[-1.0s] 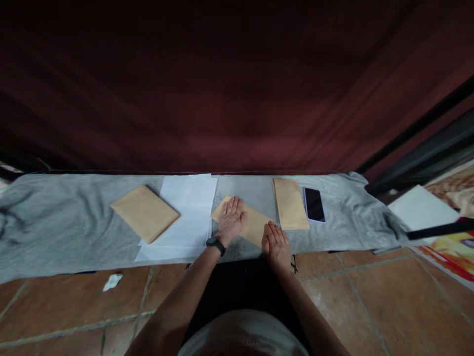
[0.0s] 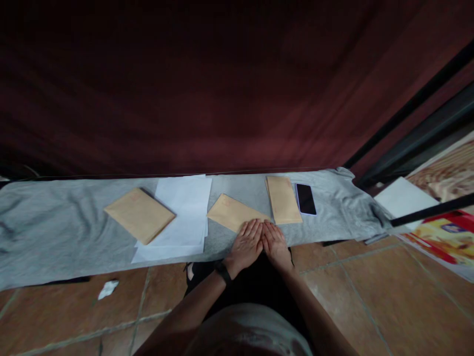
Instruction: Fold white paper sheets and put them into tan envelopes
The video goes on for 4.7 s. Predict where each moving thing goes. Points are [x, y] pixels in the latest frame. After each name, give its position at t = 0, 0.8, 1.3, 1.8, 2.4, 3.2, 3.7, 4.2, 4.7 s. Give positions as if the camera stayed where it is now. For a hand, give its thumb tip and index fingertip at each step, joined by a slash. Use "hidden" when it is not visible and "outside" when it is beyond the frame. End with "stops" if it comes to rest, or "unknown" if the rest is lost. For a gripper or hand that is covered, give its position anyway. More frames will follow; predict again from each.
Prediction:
tan envelope: [239, 218] [239, 218] [235, 220] [248, 200] [248, 207] stops
left hand: [261, 242]/[263, 226] [258, 239]/[263, 233] [240, 254]/[251, 244] [239, 238]/[250, 231] [241, 234]/[245, 232] [252, 251]/[252, 231] [251, 250]/[252, 231] [247, 253]/[245, 233] [246, 254]/[244, 232]
right hand: [265, 239]/[261, 225] [266, 234]/[261, 227] [259, 240]/[252, 234] [264, 233]/[256, 225] [256, 231]/[253, 231] [254, 239]/[249, 229] [253, 246]/[250, 231] [261, 245]/[259, 230] [250, 247]/[247, 232]

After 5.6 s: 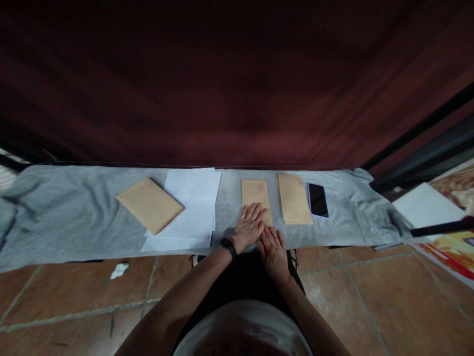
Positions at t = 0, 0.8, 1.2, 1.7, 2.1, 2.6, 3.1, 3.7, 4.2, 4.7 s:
left hand: [263, 223]/[267, 211] [266, 202]/[263, 188] [267, 196]/[263, 184] [262, 198]/[259, 187] [258, 228]/[262, 216] [258, 251]/[259, 229] [255, 252]/[258, 229] [255, 251]/[253, 230] [245, 227]/[247, 216] [251, 224]/[245, 222]

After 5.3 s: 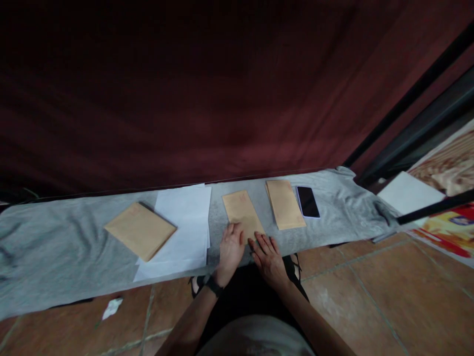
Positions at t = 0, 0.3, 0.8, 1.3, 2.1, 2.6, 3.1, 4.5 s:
left hand: [243, 234]/[242, 225] [255, 223]/[253, 211] [254, 209]/[248, 197] [252, 208]/[248, 196] [250, 241]/[254, 228] [253, 264]/[251, 240] [251, 268]/[250, 243] [241, 250]/[248, 241]

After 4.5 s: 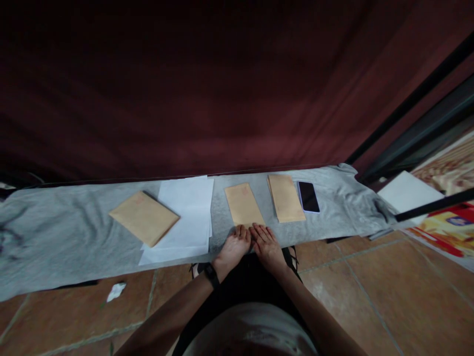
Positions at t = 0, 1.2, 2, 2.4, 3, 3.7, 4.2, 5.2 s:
tan envelope: [244, 208] [246, 209] [252, 209] [252, 203] [246, 216] stops
left hand: [242, 240]/[249, 232] [241, 237]/[247, 230] [248, 231]/[252, 213] [226, 211]/[223, 206] [224, 212]/[221, 212] [256, 216]/[253, 203] [244, 208]/[238, 196] [235, 229]/[231, 219]
right hand: [256, 242]/[250, 229] [267, 232]/[256, 223] [276, 226]/[266, 215] [273, 221]/[270, 219] [261, 234]/[261, 237] [260, 232]/[262, 239] [265, 231]/[263, 234] [264, 236]/[267, 223]

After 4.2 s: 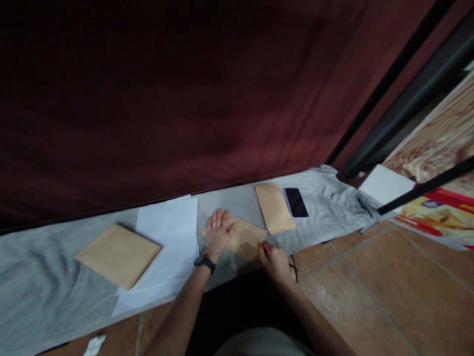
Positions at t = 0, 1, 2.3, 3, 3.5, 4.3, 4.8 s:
tan envelope: [236, 236] [235, 236] [273, 208] stops
left hand: [233, 225]/[226, 212] [225, 250]/[220, 239] [245, 245]/[243, 241] [236, 263]/[241, 257] [202, 267]/[186, 256] [186, 273]/[186, 275] [187, 288]/[186, 292]
right hand: [257, 247]/[256, 251] [257, 252]/[258, 237] [278, 226]/[279, 232] [281, 220]/[279, 226] [276, 234]/[274, 236] [273, 237]/[271, 237] [273, 237]/[271, 237]

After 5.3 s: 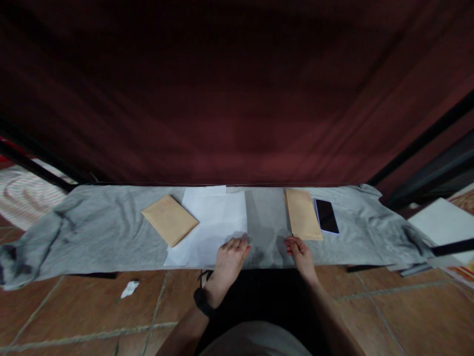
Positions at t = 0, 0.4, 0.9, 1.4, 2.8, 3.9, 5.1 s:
white paper sheet: [222, 223] [252, 235] [262, 226] [262, 220] [262, 219] [261, 219] [257, 223]
left hand: [247, 247]/[246, 251] [283, 266]/[284, 260] [249, 258]/[261, 244] [251, 253]/[259, 240] [260, 201]/[259, 193] [259, 257]/[256, 236] [252, 264]/[257, 246]
right hand: [289, 241]/[285, 241] [274, 244]/[273, 246] unknown

